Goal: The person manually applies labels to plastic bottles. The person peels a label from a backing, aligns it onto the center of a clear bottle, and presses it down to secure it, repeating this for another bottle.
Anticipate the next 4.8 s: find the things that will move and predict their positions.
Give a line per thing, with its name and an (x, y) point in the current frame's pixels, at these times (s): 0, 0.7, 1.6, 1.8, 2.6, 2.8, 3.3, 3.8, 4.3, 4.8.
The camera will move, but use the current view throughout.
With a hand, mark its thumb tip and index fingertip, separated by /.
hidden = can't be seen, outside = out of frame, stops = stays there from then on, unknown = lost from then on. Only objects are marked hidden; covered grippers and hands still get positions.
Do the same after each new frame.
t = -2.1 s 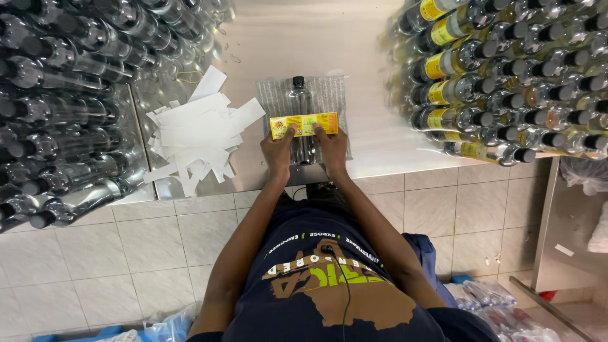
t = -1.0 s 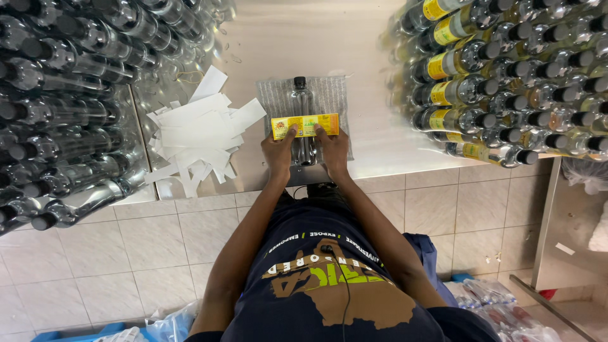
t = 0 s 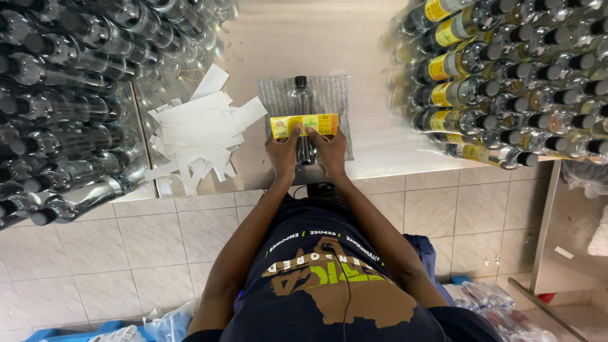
clear plastic bottle with black cap: (303, 121) (303, 121) (305, 123) (297, 119) (262, 120) (256, 123) (253, 138) (255, 225) (277, 231) (278, 227)
yellow bottle label: (304, 125) (303, 126) (304, 126) (297, 122) (270, 127) (268, 131) (269, 142) (276, 214) (296, 208) (286, 220)
left hand: (302, 125)/(295, 129) (302, 129)/(292, 128) (308, 137)/(275, 130) (304, 138)/(274, 126) (225, 175)/(214, 131) (181, 196)/(191, 135) (159, 166)/(161, 120) (214, 151)/(220, 100) (261, 155)/(271, 120) (258, 153)/(270, 128)
right hand: (304, 127)/(314, 129) (301, 133)/(315, 127) (297, 144)/(310, 138) (295, 144)/(310, 132) (277, 163)/(283, 113) (278, 168)/(273, 119) (285, 173)/(259, 145) (300, 237)/(249, 222) (315, 134)/(306, 147) (280, 147)/(261, 161)

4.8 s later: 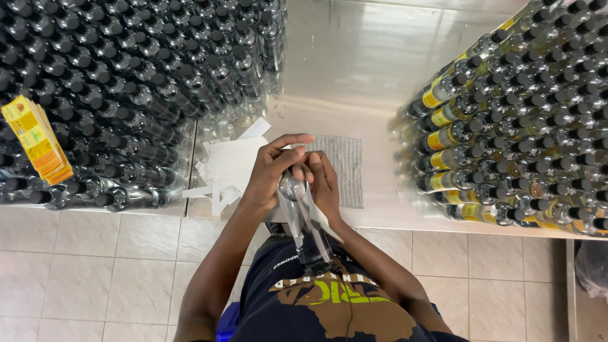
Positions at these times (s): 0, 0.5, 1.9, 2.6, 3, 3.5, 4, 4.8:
clear plastic bottle with black cap: (304, 220) (310, 212) (319, 202) (320, 198) (325, 194) (325, 192) (326, 183) (324, 173)
yellow bottle label: (312, 215) (316, 208) (325, 202) (324, 197) (325, 198) (324, 202) (328, 194) (332, 175)
left hand: (302, 152)/(312, 139) (307, 145)/(317, 134) (323, 144)/(332, 132) (328, 142)/(339, 127) (331, 140)/(343, 123) (326, 138)/(335, 119) (322, 135)/(327, 116) (314, 130)/(317, 111)
right hand: (316, 156)/(300, 165) (326, 157)/(307, 168) (316, 173)/(316, 164) (318, 169)/(322, 159) (339, 148)/(324, 158) (342, 143)/(328, 154) (348, 133)/(332, 141) (338, 133)/(331, 132)

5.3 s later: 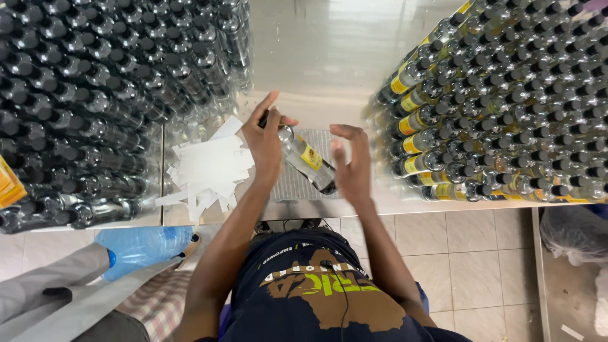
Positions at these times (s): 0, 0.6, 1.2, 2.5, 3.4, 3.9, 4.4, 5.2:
clear plastic bottle with black cap: (304, 158) (303, 158) (305, 161) (302, 170) (296, 163) (293, 159) (293, 155) (290, 154)
yellow bottle label: (310, 159) (305, 161) (299, 169) (297, 178) (295, 168) stops
left hand: (276, 113)/(276, 92) (265, 87)/(290, 89) (290, 134)/(314, 138) (279, 146)/(309, 149) (319, 146)/(283, 125) (265, 126)/(284, 140) (266, 130)/(281, 134) (265, 135)/(272, 127)
right hand: (337, 145)/(333, 131) (323, 187)/(309, 188) (328, 196)/(296, 193) (321, 200)/(294, 208) (301, 189)/(303, 194) (292, 189)/(298, 190) (286, 192)/(303, 186) (287, 192)/(308, 167)

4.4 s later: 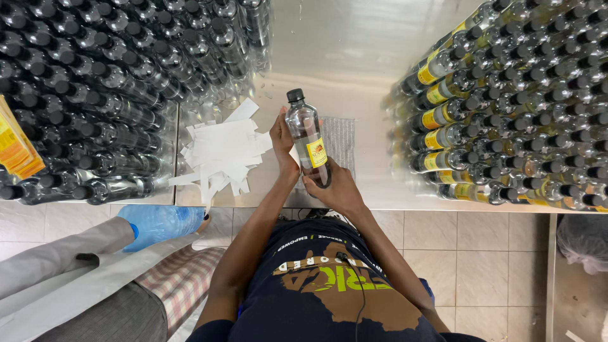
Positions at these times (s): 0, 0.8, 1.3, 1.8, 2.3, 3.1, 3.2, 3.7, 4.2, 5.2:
clear plastic bottle with black cap: (308, 142) (305, 140) (305, 139) (310, 133) (327, 125) (292, 123) (277, 126) (336, 180) (393, 115) hidden
yellow bottle label: (313, 153) (309, 152) (308, 151) (313, 144) (329, 133) (293, 125) (277, 129) (326, 186) (386, 117) hidden
left hand: (282, 114)/(296, 118) (280, 119)/(288, 111) (279, 115)/(289, 108) (266, 103)/(288, 105) (323, 121)/(314, 107) (283, 138)/(296, 128) (264, 150)/(292, 117) (311, 206)/(345, 182) (317, 146)/(317, 121) (74, 197)/(75, 183)
right hand: (299, 180)/(317, 175) (300, 180)/(323, 156) (301, 179)/(325, 151) (303, 175)/(331, 144) (310, 166)/(326, 152) (313, 189)/(327, 151) (324, 181)/(335, 149) (354, 181)/(361, 122) (394, 117)/(409, 98) (233, 68)/(248, 37)

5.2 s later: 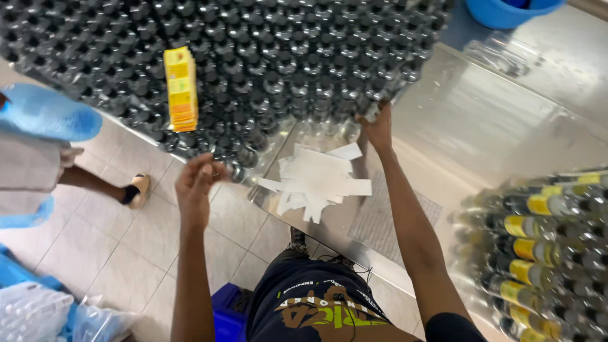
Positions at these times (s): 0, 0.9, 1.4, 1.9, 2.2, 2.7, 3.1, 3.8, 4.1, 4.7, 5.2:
clear plastic bottle with black cap: (373, 103) (407, 213) (396, 219) stops
yellow label with white backing: (180, 87) (164, 77) (186, 84) (387, 186) (428, 229) (446, 252) (448, 247) (427, 237) (441, 244) (451, 251) (478, 269)
left hand: (206, 167)/(209, 155) (151, 95)/(148, 92) (169, 110)/(151, 106) (367, 202)/(366, 187) (408, 237)/(415, 228) (429, 223)/(429, 214) (425, 230)/(427, 224) (409, 219)/(409, 220) (413, 210)/(412, 213) (436, 227)/(437, 222) (478, 268)/(458, 219)
right hand: (357, 115)/(382, 97) (398, 212)/(411, 222) (386, 212)/(406, 219) (421, 225)/(425, 219) (437, 229)/(444, 210) (441, 245)/(459, 230) (434, 248)/(460, 233) (422, 245)/(431, 223) (434, 246)/(456, 224) (440, 249)/(455, 234) (487, 257)/(489, 248)

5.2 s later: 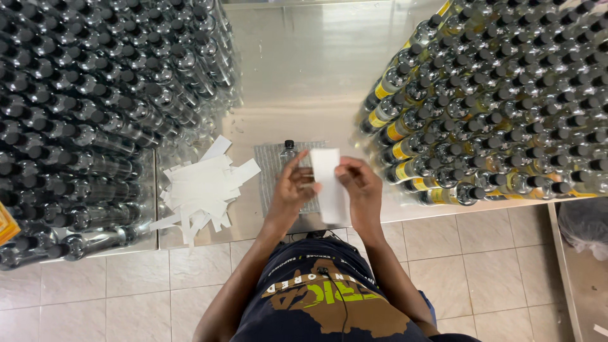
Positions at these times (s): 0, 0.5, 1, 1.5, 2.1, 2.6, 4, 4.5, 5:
yellow label with white backing: (329, 185) (314, 159) (306, 179) (342, 196) (372, 207) (331, 168) (296, 201) (309, 208) (309, 178)
left hand: (320, 186)/(304, 153) (296, 183)/(288, 183) (299, 181)/(296, 171) (332, 181)/(337, 179) (373, 203)/(373, 201) (298, 151)/(301, 149) (288, 201)/(297, 183) (306, 195)/(313, 190) (260, 159)/(264, 155)
right hand: (338, 169)/(339, 160) (322, 180)/(356, 152) (297, 184)/(304, 160) (336, 196)/(344, 175) (383, 205)/(381, 203) (347, 203)/(341, 206) (303, 200)/(298, 193) (315, 204)/(313, 198) (361, 199)/(357, 195)

